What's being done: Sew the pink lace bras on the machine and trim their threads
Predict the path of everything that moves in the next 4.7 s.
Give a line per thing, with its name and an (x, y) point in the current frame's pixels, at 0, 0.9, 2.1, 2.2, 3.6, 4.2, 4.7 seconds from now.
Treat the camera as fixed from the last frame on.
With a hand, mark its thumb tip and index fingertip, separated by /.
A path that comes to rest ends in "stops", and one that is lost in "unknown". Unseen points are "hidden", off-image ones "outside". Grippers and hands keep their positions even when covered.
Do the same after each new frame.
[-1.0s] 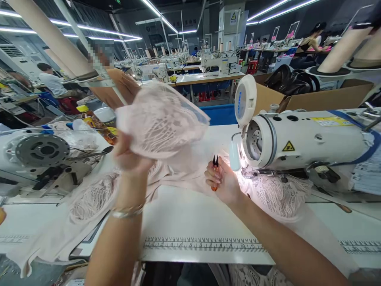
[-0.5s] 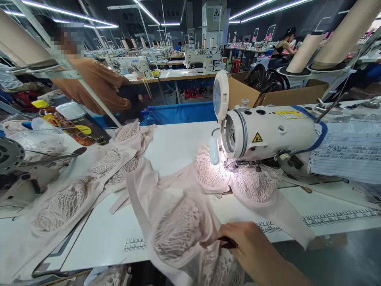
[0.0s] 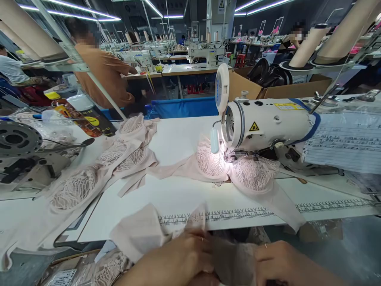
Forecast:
pink lace bra: (199, 242) outside (239, 276) (235, 265) (225, 256) (229, 272) (231, 269)
orange thread snips: (236, 226) (265, 233) (264, 281) outside (274, 268) (277, 273) (264, 267)
left hand: (220, 283)/outside (204, 238)/(193, 250) outside/(234, 272) outside/(234, 268) (199, 247)/(199, 249) (219, 271)/(216, 249) (231, 266)/(227, 281)
right hand: (254, 285)/outside (252, 229)/(262, 250) (244, 281)/outside (237, 279)/outside (256, 253)/(263, 267) (252, 276)/(253, 267) (243, 266)/(247, 266)

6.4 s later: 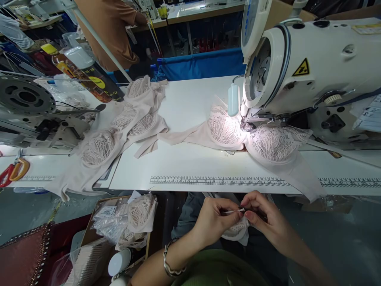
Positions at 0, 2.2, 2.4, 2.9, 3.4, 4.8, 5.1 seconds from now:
pink lace bra: (237, 225) (249, 201) stops
orange thread snips: (257, 212) (301, 202) (288, 154) (270, 134) hidden (262, 133) (264, 134)
right hand: (245, 207)/(243, 208) (284, 186)/(276, 185) (284, 146)/(270, 143) (262, 130)/(264, 131) unknown

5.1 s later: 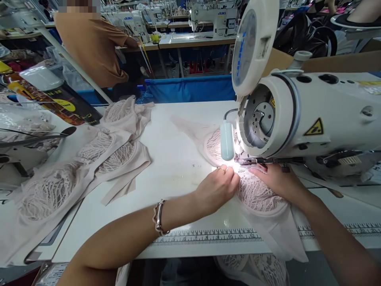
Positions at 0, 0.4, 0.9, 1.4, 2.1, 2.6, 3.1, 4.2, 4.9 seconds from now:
pink lace bra: (239, 173) (241, 173) (243, 174) (241, 175) (238, 175) (236, 174) (232, 172) (227, 174) (226, 170)
orange thread snips: (261, 168) (264, 167) (260, 174) (256, 181) (255, 180) (254, 180) (253, 181) (258, 184) (258, 187)
left hand: (226, 178)/(228, 183) (225, 182)/(231, 179) (234, 184)/(237, 172) (233, 183)/(238, 171) (225, 173)/(232, 171) (222, 165)/(234, 166) (223, 163)/(230, 169) (231, 175)/(234, 178) (229, 170)/(232, 175)
right hand: (251, 166)/(253, 165) (252, 163)/(253, 163) (255, 172)/(254, 172) (257, 175)/(241, 168) (259, 177)/(241, 167) (259, 176)/(241, 168) (260, 180)/(239, 168) (265, 177)/(240, 172) (262, 175)/(237, 176)

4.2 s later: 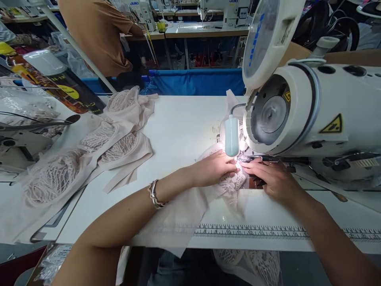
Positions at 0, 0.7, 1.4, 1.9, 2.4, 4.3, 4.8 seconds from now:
pink lace bra: (229, 171) (228, 166) (226, 162) (222, 156) (219, 151) (211, 127) (211, 127)
pink lace bra: (80, 155) (80, 155) (80, 155) (80, 155) (80, 155) (63, 168) (49, 168)
left hand: (233, 171)/(235, 175) (231, 167)/(234, 172) (231, 167)/(229, 172) (235, 172)/(229, 170) (233, 176)/(236, 177) (70, 193)/(69, 182) (25, 191)/(33, 185)
right hand: (268, 176)/(242, 170) (265, 174)/(239, 173) (263, 175)/(241, 172) (265, 175)/(243, 175) (262, 176)/(246, 178) unknown

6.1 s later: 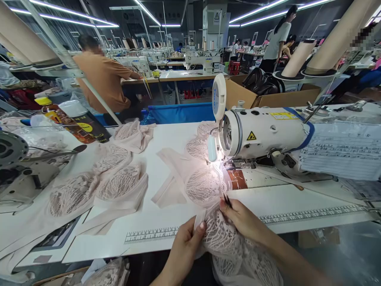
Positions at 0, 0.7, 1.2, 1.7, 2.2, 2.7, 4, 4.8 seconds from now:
pink lace bra: (213, 211) (209, 214) (243, 196) (236, 192) (233, 193) (233, 193) (235, 193) (228, 189)
orange thread snips: (219, 222) (212, 214) (247, 187) (237, 177) (236, 177) (229, 182) (234, 179) (228, 178)
left hand: (206, 221)/(211, 232) (204, 209)/(199, 229) (237, 206)/(235, 189) (226, 187)/(223, 176) (228, 191)/(226, 177) (227, 191)/(225, 178) (226, 192)/(227, 181) (217, 182)/(219, 182)

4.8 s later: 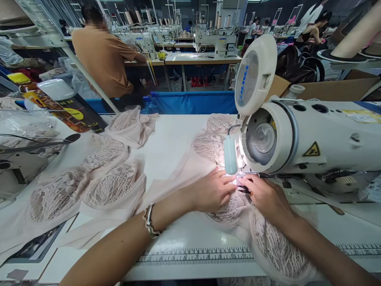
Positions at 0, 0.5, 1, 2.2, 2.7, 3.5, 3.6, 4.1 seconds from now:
pink lace bra: (244, 205) (245, 212) (248, 206) (245, 200) (245, 197) (245, 195) (245, 195) (242, 190)
orange thread snips: (244, 189) (264, 223) (257, 201) (256, 195) (258, 192) stops
left hand: (231, 195)/(232, 193) (241, 207)/(236, 202) (239, 206)/(239, 207) (243, 207)/(234, 191) (242, 204)/(236, 189) (244, 205)/(237, 188) (243, 203)/(237, 189) (241, 198)/(234, 188)
right hand: (258, 189)/(241, 182) (257, 210)/(266, 223) (263, 200)/(240, 183) (257, 191)/(237, 182) (260, 189)/(245, 183) (268, 191)/(242, 181) (268, 191)/(245, 181) (264, 189)/(241, 182)

